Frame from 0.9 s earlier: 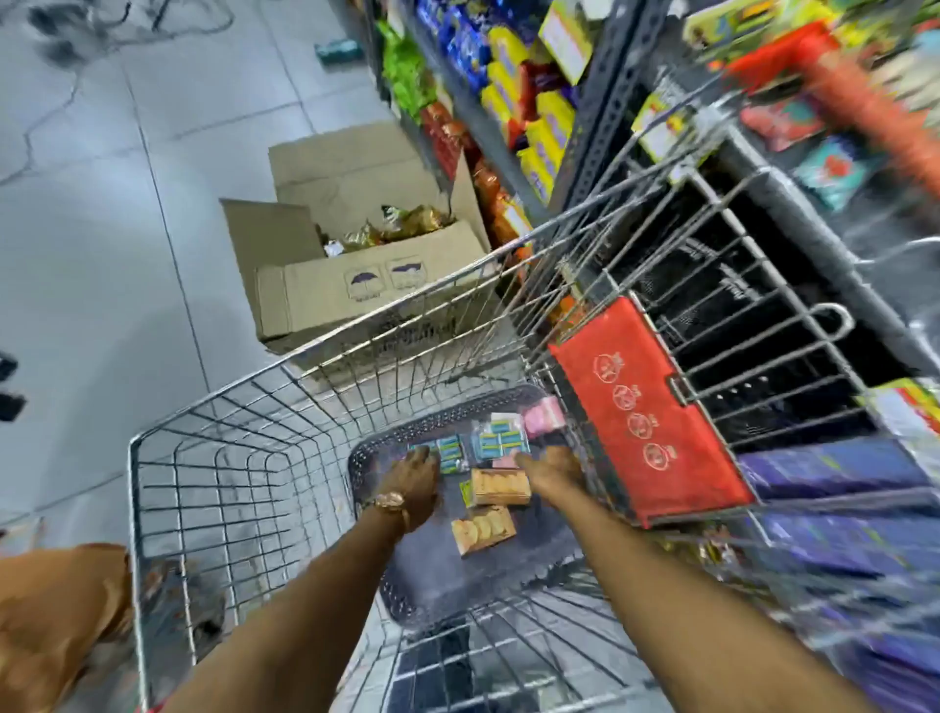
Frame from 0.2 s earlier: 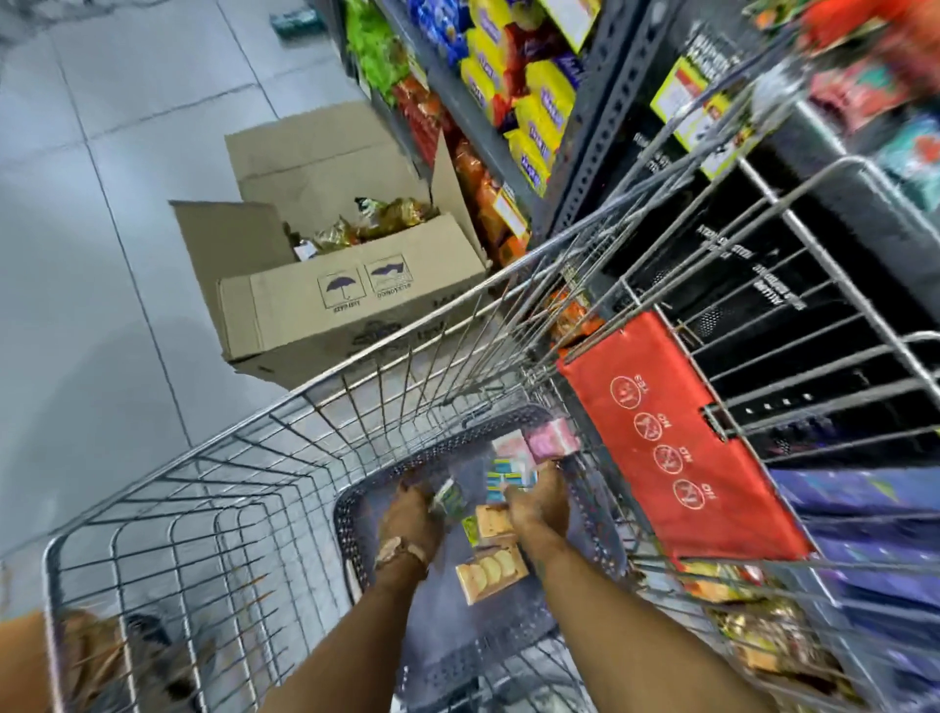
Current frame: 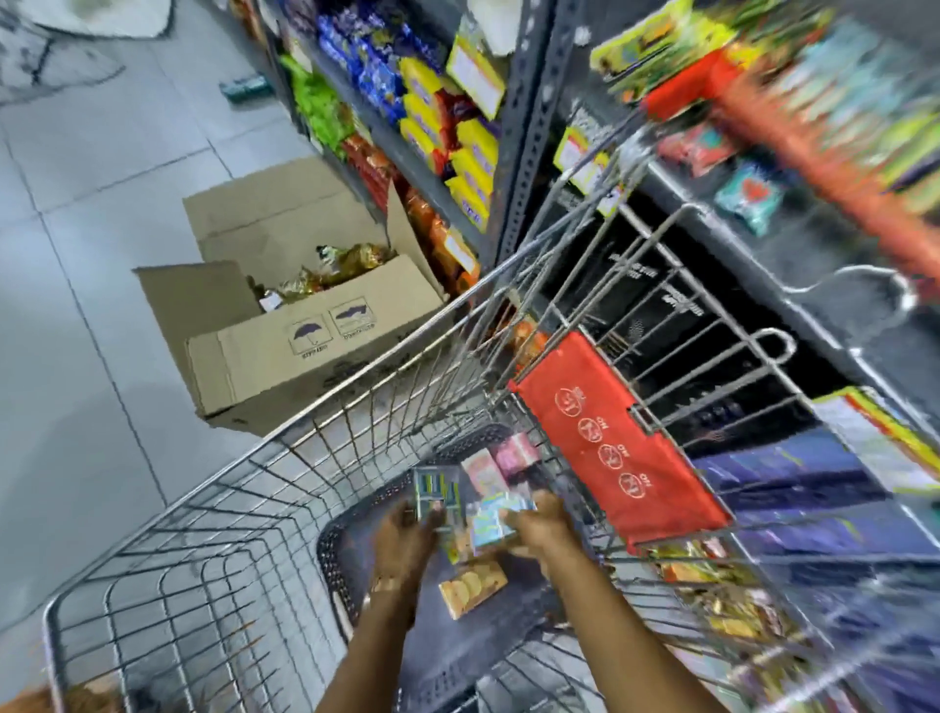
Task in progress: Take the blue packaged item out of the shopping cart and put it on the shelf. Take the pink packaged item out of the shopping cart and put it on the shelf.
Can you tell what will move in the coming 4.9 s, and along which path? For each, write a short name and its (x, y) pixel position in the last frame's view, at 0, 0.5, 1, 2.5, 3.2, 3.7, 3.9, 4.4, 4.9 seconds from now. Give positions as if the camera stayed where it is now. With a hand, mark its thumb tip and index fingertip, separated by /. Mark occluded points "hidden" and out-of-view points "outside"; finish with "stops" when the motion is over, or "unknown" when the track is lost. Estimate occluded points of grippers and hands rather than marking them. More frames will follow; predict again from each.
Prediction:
blue striped eraser pack: (436, 492) outside outside hidden hidden hidden hidden hidden hidden
blue striped eraser pack: (498, 519) outside hidden hidden hidden hidden hidden hidden hidden
pale pink small box: (483, 472) (483, 472) (483, 472) (483, 472) (483, 472) (490, 474) (497, 477) (499, 456) (519, 469)
bright pink small box: (515, 453) (515, 453) (515, 453) (515, 453) (515, 453) (509, 462) (519, 468) (541, 469) (574, 471)
left hand: (449, 508)/(445, 512) outside outside outside (475, 538)/(441, 527) (499, 474)/(468, 485) (502, 480)/(483, 488) (521, 455)/(499, 468) (523, 460)/(523, 464)
right hand: (506, 516)/(513, 506) outside unknown

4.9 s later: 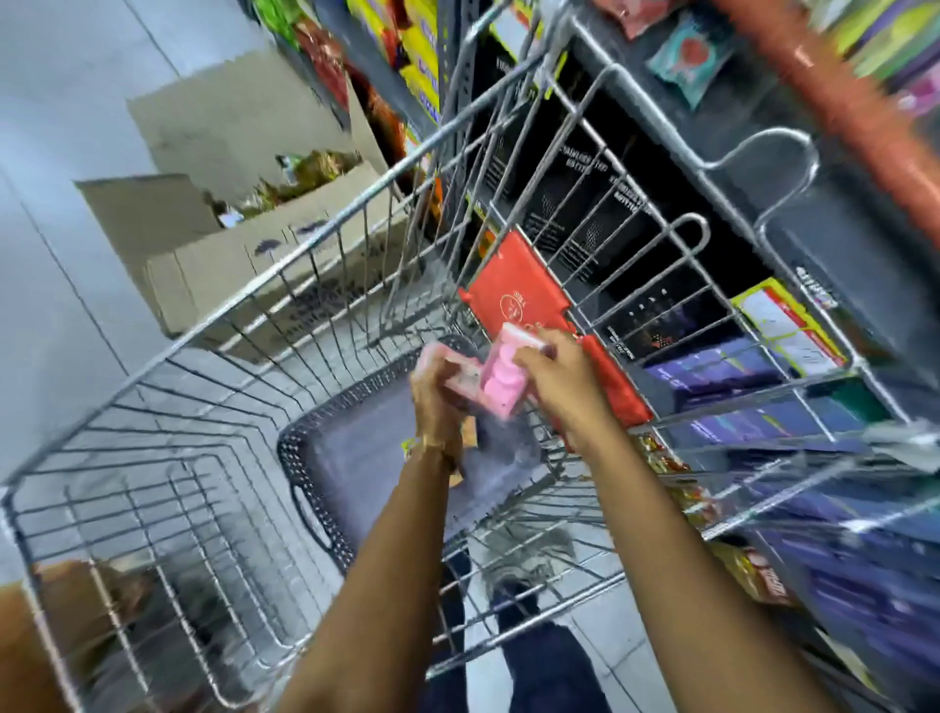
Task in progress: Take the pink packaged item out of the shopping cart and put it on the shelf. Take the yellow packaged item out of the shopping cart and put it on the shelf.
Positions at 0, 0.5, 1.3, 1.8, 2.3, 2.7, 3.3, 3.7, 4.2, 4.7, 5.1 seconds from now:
pale pink small box: (454, 372) (751, 348) outside outside outside outside stops
bright pink small box: (507, 372) (819, 397) outside outside outside outside stops
yellow biscuit-pattern box: (434, 477) (434, 477) (434, 477) (434, 477) (434, 477) (434, 477) (434, 477) (434, 477) (427, 467) (467, 346) outside
yellow biscuit-pattern box: (444, 433) (444, 433) (444, 433) (444, 433) (444, 433) (444, 433) (444, 433) (444, 433) (450, 427) (532, 357) outside
left hand: (459, 363)/(461, 368) (809, 339)/(767, 333) outside outside outside outside (409, 500)/(386, 472) (427, 510)/(406, 475) (433, 487)/(404, 462) (481, 371)/(437, 357) outside
right hand: (513, 356)/(518, 346) (860, 393)/(835, 362) outside outside outside outside (479, 430)/(479, 429) (475, 454)/(460, 412) (455, 454)/(470, 438) (506, 374)/(507, 358) outside

